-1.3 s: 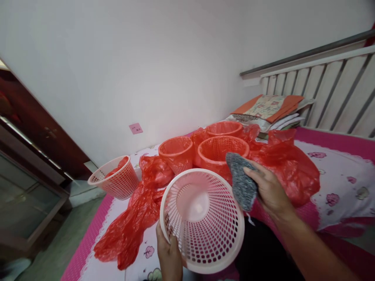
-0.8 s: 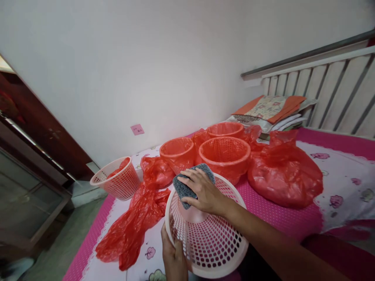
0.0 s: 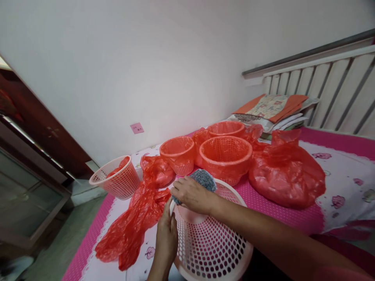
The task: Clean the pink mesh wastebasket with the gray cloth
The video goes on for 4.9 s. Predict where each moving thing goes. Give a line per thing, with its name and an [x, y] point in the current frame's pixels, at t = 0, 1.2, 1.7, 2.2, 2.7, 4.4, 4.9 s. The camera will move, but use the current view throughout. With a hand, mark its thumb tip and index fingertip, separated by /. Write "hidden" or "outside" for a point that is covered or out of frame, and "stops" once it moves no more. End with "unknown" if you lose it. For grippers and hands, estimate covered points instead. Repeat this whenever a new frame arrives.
pink mesh wastebasket: [210, 229] [208, 227] [207, 228] [205, 228] [202, 227] [198, 223] [201, 224]
gray cloth: [200, 183] [194, 186] [203, 184] [210, 187] [215, 191] [224, 198] [212, 188]
left hand: [173, 211]/[174, 194] [172, 211]/[171, 194] [170, 210]/[170, 195] [169, 209]/[170, 196] [165, 209]/[168, 198] [171, 233]/[168, 226] [178, 210]/[167, 189]
right hand: [175, 195]/[175, 194] [192, 189]/[194, 182] [201, 188]/[203, 181] [209, 189]/[210, 182] [213, 192]/[215, 183] [225, 199]/[220, 188] [216, 191]/[211, 186]

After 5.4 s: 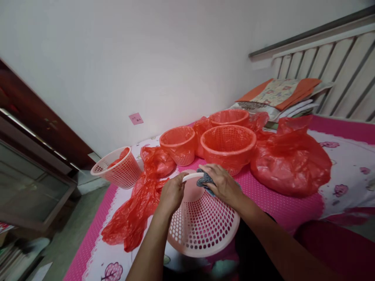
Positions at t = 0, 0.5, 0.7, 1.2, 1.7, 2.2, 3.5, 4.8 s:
pink mesh wastebasket: [202, 213] [196, 211] [195, 209] [193, 207] [192, 207] [190, 208] [190, 207] [187, 202]
gray cloth: [205, 181] [199, 179] [201, 178] [209, 182] [215, 190] [216, 198] [196, 178] [205, 187]
left hand: [185, 182]/[192, 175] [179, 180]/[184, 174] [177, 178]/[183, 174] [175, 177]/[179, 173] [174, 176]/[179, 173] unknown
right hand: [206, 182]/[198, 167] [197, 177]/[196, 174] [200, 177]/[200, 174] [204, 178]/[204, 173] [209, 181]/[211, 176] [215, 191]/[215, 178] [191, 175]/[188, 168] [199, 176]/[199, 172]

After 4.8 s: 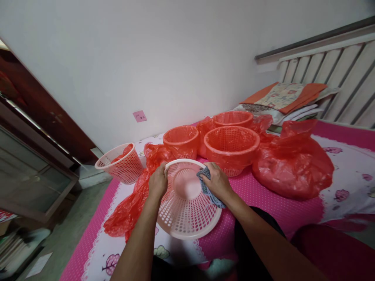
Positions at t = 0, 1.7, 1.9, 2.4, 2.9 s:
pink mesh wastebasket: [189, 198] [188, 198] [188, 197] [200, 203] [191, 205]
gray cloth: [207, 185] [212, 211] [212, 211] [229, 190] [214, 185]
left hand: [168, 167]/[169, 165] [166, 168]/[167, 169] [166, 168]/[167, 170] [166, 184]/[168, 183] unknown
right hand: [201, 173]/[202, 170] [212, 200]/[214, 195] [214, 200]/[215, 195] [223, 180]/[220, 175] [209, 176]/[207, 169]

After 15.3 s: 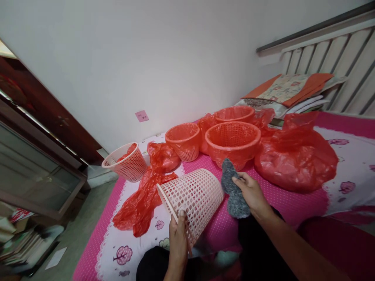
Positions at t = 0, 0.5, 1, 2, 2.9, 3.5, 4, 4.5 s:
gray cloth: [234, 190] [187, 201] [208, 202] [186, 196] [188, 196] [190, 198] [188, 191] [186, 205]
left hand: [182, 207]/[185, 206] [182, 210]/[184, 207] [188, 212]/[191, 210] [195, 223]/[192, 215] [202, 228]/[197, 218] [200, 225]/[199, 218] [199, 223]/[194, 213] [191, 219]/[182, 204]
right hand: [230, 177]/[231, 176] [185, 217]/[177, 200] [204, 187]/[200, 181] [186, 213]/[169, 198] [197, 230]/[175, 207] [186, 190]/[183, 189] [188, 202]/[182, 188] [188, 228]/[177, 208]

